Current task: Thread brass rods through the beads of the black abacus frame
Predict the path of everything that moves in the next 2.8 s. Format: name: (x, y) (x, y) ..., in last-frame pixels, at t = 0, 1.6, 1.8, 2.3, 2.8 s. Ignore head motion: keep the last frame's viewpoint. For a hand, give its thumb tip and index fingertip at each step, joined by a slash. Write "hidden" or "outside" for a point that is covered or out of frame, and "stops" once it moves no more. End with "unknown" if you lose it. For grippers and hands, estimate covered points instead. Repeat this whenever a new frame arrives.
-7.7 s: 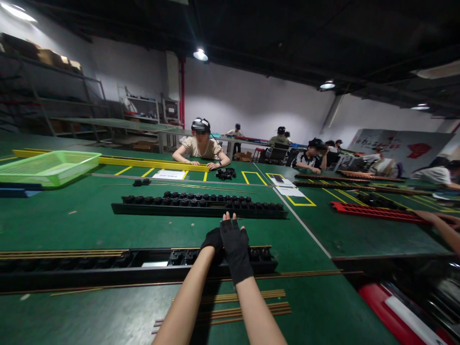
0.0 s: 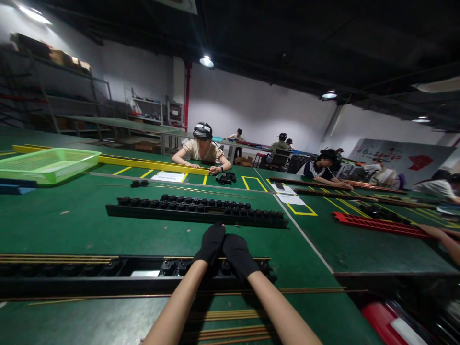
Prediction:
left hand: (228, 229)/(224, 228) (221, 227)/(221, 220) (223, 235)/(218, 230) (228, 245)/(224, 241) (220, 245)/(217, 241)
right hand: (221, 244)/(220, 244) (213, 244)/(216, 235) unknown

